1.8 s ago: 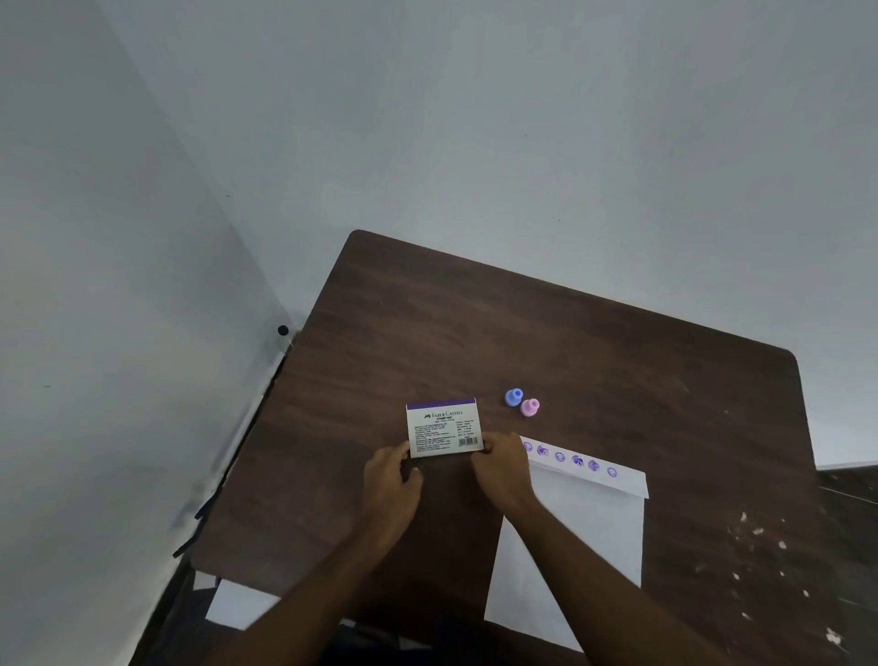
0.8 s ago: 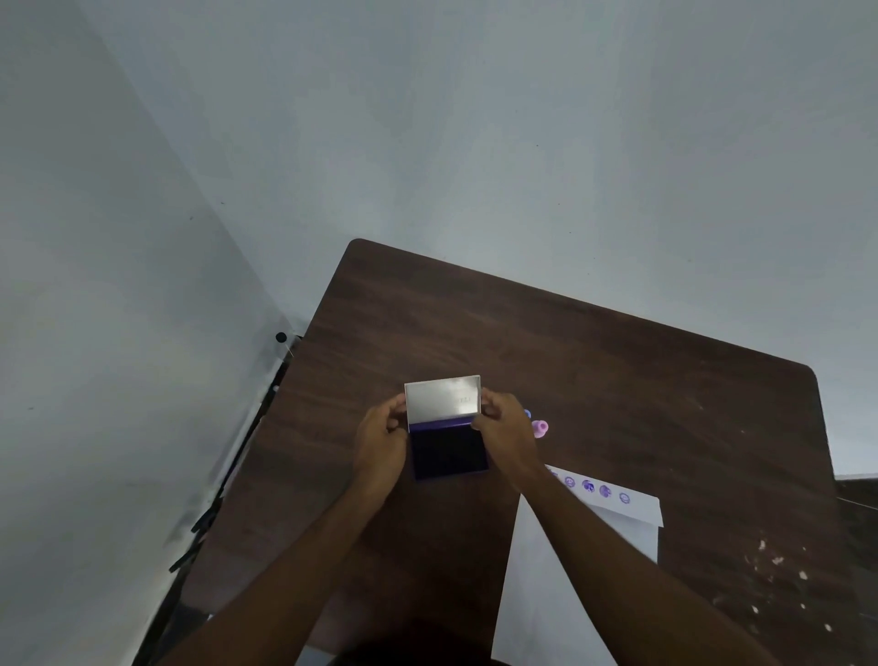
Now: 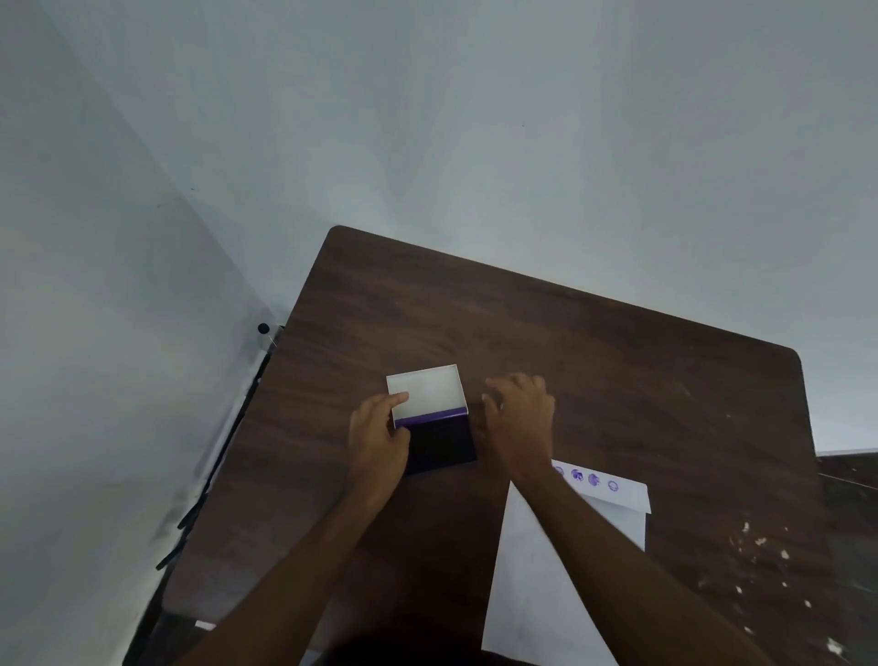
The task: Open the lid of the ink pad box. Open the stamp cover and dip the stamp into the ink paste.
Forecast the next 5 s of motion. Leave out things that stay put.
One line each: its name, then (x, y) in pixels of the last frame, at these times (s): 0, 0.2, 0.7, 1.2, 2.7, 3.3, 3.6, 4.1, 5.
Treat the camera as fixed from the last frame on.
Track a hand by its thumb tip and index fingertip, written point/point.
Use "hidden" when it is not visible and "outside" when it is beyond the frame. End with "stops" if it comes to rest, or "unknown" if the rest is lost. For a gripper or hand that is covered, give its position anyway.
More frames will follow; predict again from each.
small blue stamp: (511, 408) (511, 408) (506, 407) (475, 431) (459, 429) (464, 422) (459, 426) (453, 428) (452, 431)
round blue stamp cap: hidden hidden hidden (464, 430) (367, 450) (365, 446) stops
left hand: (398, 432)/(403, 395) (409, 436)/(413, 397) (410, 437)/(423, 409) (448, 430)/(445, 416) (368, 460)/(366, 437) (362, 460)/(358, 438) (405, 451)/(403, 434) (453, 446)/(441, 418) (453, 449)/(436, 422)
right hand: (487, 393)/(489, 386) (506, 405)/(518, 404) (504, 426)/(510, 412) (478, 437)/(478, 423) (469, 435)/(448, 420) (470, 432)/(451, 417) (467, 433)/(450, 418) (458, 435)/(439, 420) (459, 437)/(434, 428)

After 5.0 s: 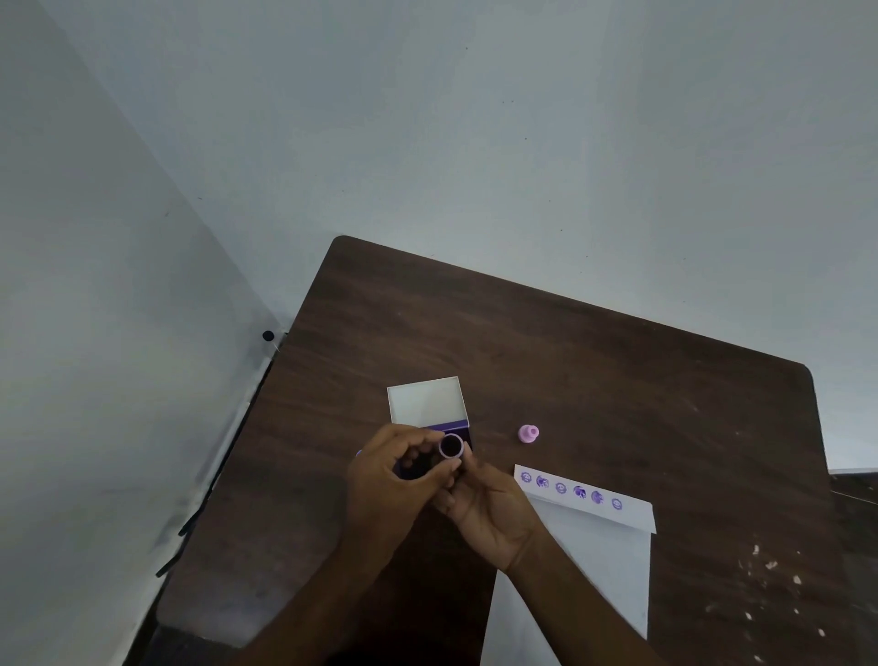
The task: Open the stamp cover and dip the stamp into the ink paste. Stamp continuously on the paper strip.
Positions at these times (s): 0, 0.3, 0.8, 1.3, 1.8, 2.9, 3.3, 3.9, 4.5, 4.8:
small blue stamp: (451, 446) (452, 440) (445, 457) (422, 459) (440, 460) (657, 517) (642, 513) stops
left hand: (452, 465)/(435, 437) (455, 458)/(438, 433) (431, 500)/(404, 436) (421, 484)/(398, 433) (427, 487)/(400, 428) (628, 524)/(618, 496) stops
right hand: (458, 452)/(433, 442) (460, 449)/(438, 437) (440, 461)/(449, 461) (413, 467)/(424, 455) (436, 470)/(442, 467) (648, 515)/(654, 529) (635, 514)/(640, 515) (638, 508)/(635, 508) (634, 510)/(636, 507) (631, 509)/(635, 509)

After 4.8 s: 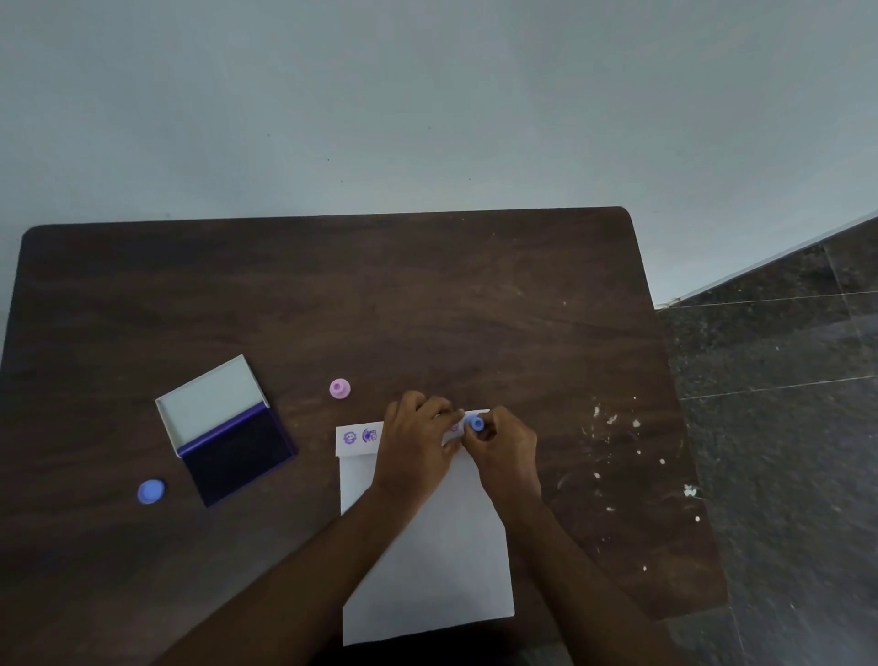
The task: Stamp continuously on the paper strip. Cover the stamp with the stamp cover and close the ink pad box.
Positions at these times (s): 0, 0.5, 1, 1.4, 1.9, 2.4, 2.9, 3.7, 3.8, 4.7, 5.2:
small blue stamp: (476, 424) (499, 457) (489, 463) (467, 462) (325, 451) (194, 479) (178, 484) (135, 502) (129, 501) (114, 511) (114, 510)
round blue stamp cap: (151, 492) (151, 492) (151, 492) (151, 492) (151, 492) (151, 492) (145, 490) (157, 490) (148, 491) (119, 508) (124, 506)
left hand: (463, 446)/(454, 420) (471, 439)/(457, 411) (458, 451)/(442, 421) (388, 468)/(376, 439) (212, 507)/(208, 485) (151, 510)/(115, 480) (147, 500)/(132, 483) (146, 514)/(139, 487) (134, 516)/(129, 489) (119, 523)/(105, 497) (124, 524)/(106, 493)
right hand: (462, 425)/(469, 422) (480, 460)/(496, 465) (473, 466)/(489, 462) (447, 464)/(460, 461) (322, 456)/(332, 446) (195, 485)/(210, 471) (180, 488)/(193, 477) (133, 504)/(153, 483) (130, 505)/(143, 487) (102, 525)/(116, 502) (107, 516)/(117, 502)

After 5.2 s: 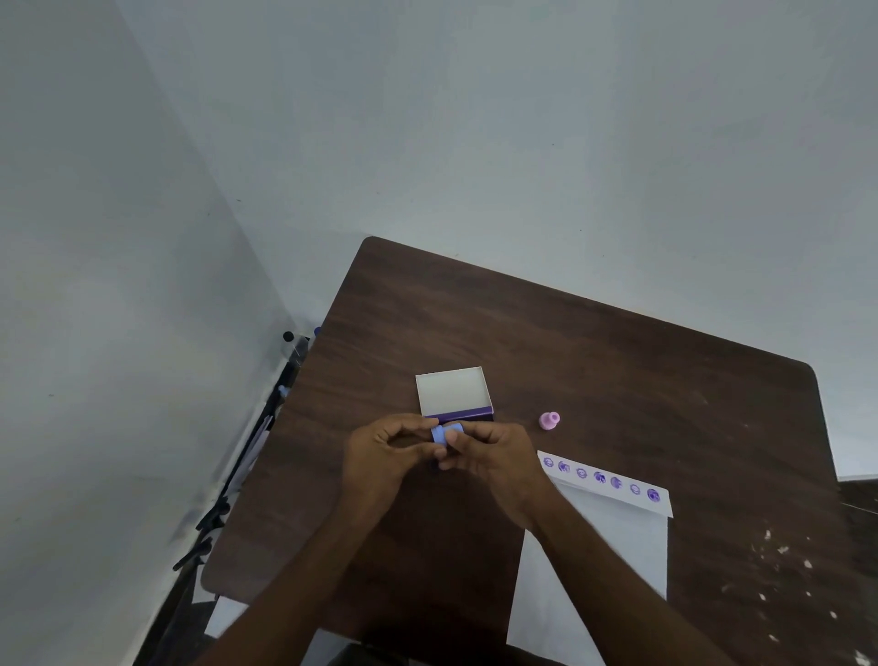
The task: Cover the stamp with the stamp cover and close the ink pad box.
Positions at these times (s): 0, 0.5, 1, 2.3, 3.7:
ink pad box with white hinged lid: (456, 402) (456, 402) (456, 402) (458, 416) (463, 439)
small blue stamp: (450, 433) (485, 419) (536, 409) (536, 402) (536, 402)
round blue stamp cap: (439, 435) (474, 420) hidden hidden hidden
left hand: (440, 447)/(433, 421) (462, 439)/(455, 417) (494, 427)/(498, 416) (418, 401)/(413, 391) (411, 439)/(417, 432)
right hand: (451, 435)/(442, 430) (480, 419)/(487, 416) (530, 405)/(535, 411) (489, 391)/(482, 382) (504, 427)/(507, 438)

